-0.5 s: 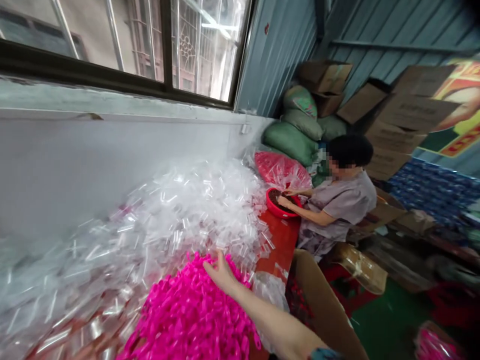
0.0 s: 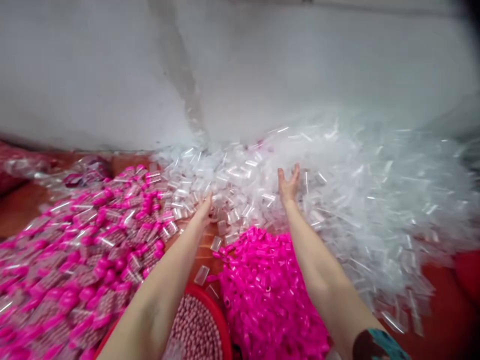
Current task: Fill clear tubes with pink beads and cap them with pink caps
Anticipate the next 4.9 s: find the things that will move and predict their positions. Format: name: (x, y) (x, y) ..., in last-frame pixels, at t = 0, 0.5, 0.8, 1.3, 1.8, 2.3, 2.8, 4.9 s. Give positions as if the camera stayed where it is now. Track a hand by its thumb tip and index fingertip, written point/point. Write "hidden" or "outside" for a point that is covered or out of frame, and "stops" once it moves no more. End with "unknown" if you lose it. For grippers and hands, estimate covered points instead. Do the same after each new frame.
bunch of empty clear tubes: (244, 185) (216, 210) (212, 216) (207, 229) (188, 257) (200, 248) (198, 265) hidden
right hand: (277, 173)/(291, 165) (216, 195)/(221, 183) (208, 182)/(210, 173) (190, 209)/(198, 198) (204, 262)/(208, 259) (211, 261)/(211, 241) (196, 289)/(204, 280) unknown

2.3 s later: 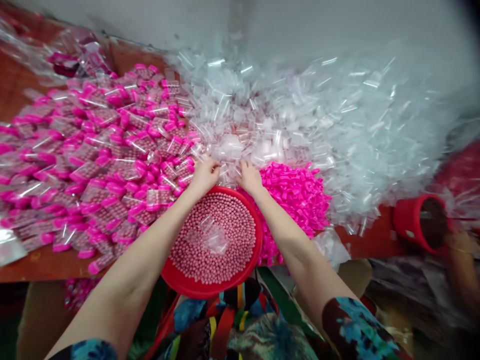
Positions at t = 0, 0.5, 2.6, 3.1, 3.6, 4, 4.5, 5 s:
smartphone in pale green case: outside outside outside outside (69, 324) (158, 324) (195, 327) (196, 321)
bunch of empty clear tubes: (229, 165) (236, 172) hidden hidden hidden hidden hidden hidden
left hand: (219, 169)/(225, 168) (234, 187)/(240, 175) outside outside outside/(73, 341) (136, 347)/(158, 359) (177, 352)/outside (180, 342)/(203, 339)
right hand: (238, 177)/(238, 162) (244, 183)/(244, 181) unknown

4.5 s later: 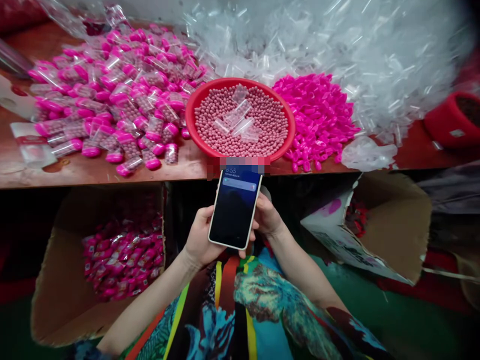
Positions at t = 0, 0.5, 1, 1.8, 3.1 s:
smartphone in pale green case: (235, 205) (236, 207) (232, 208) (237, 232) (207, 227)
left hand: (219, 204)/(248, 212) (220, 209)/(247, 210) (217, 213)/(239, 210) (220, 231)/(250, 229) (191, 240)/(216, 223)
right hand: (249, 197)/(230, 189) (254, 204)/(241, 192) (239, 213)/(235, 192) (261, 218)/(242, 217) (215, 273)/(213, 224)

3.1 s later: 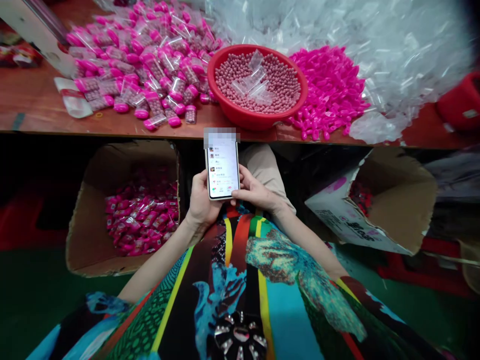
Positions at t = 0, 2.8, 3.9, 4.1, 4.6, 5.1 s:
smartphone in pale green case: (223, 165) (48, 85) stops
clear plastic tube: hidden hidden (238, 74) (252, 65) (247, 80) (272, 74)
left hand: (209, 170)/(231, 161) (61, 88)/(77, 93) (243, 78)/(239, 76) (259, 67)/(256, 65) (245, 94)/(246, 100) (277, 77)/(275, 77)
right hand: (230, 195)/(227, 165) (226, 164)/(220, 158) (246, 68)/(242, 58) (255, 65)/(249, 61) (335, 64)/(333, 62) (305, 128)/(308, 127)

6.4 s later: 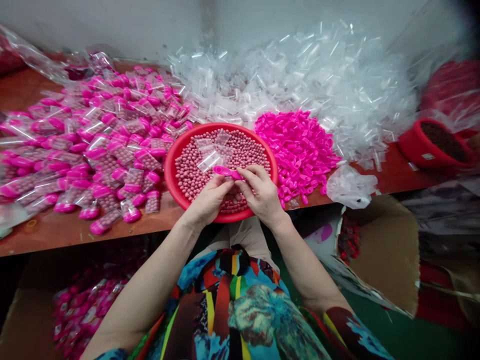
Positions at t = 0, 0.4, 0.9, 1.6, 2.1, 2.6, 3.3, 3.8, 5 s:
clear plastic tube: (229, 185) (231, 180) (226, 184) (227, 183) (226, 185) (237, 190) (233, 188) hidden hidden
pink cap: (228, 173) (231, 168) (225, 172) (228, 171) (230, 173) (238, 178) (230, 176) hidden hidden
clear plastic tube: hidden hidden hidden hidden hidden hidden hidden (219, 175) (248, 171)
left hand: (240, 182)/(238, 180) (239, 180)/(241, 176) (238, 178)/(236, 181) (236, 176)/(235, 179) (230, 174)/(230, 182) (242, 182)/(242, 187) (243, 181)/(242, 186) (174, 152)/(172, 144) (254, 180)/(247, 177)
right hand: (241, 180)/(234, 172) (243, 172)/(238, 171) (239, 175)/(230, 175) (243, 168)/(232, 171) (219, 201)/(226, 162) (227, 194)/(234, 170) (225, 194)/(225, 169) (217, 180)/(216, 180) (300, 194)/(304, 194)

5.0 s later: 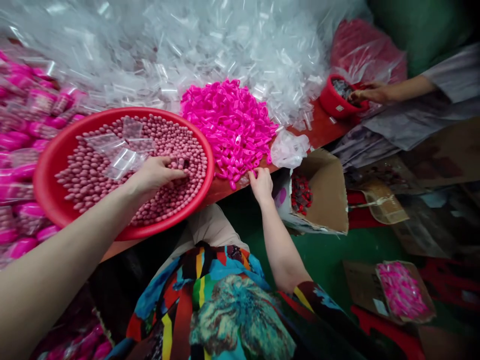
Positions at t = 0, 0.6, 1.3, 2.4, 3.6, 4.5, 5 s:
clear plastic tube: (179, 165) (139, 187) (136, 198) (137, 201) (144, 206) (148, 200) hidden
pink cap: (253, 173) (196, 150) (161, 161) (136, 185) hidden (141, 187) hidden
left hand: (190, 174)/(181, 173) (149, 188)/(152, 177) (134, 190)/(139, 184) (141, 191)/(145, 192) (165, 202)/(167, 204) (155, 188)/(154, 194) (44, 168)/(38, 163)
right hand: (249, 172)/(253, 171) (199, 159)/(190, 149) (164, 170)/(149, 165) (148, 186)/(134, 187) (115, 172)/(100, 154) (140, 212)/(138, 181) (147, 173)/(138, 165)

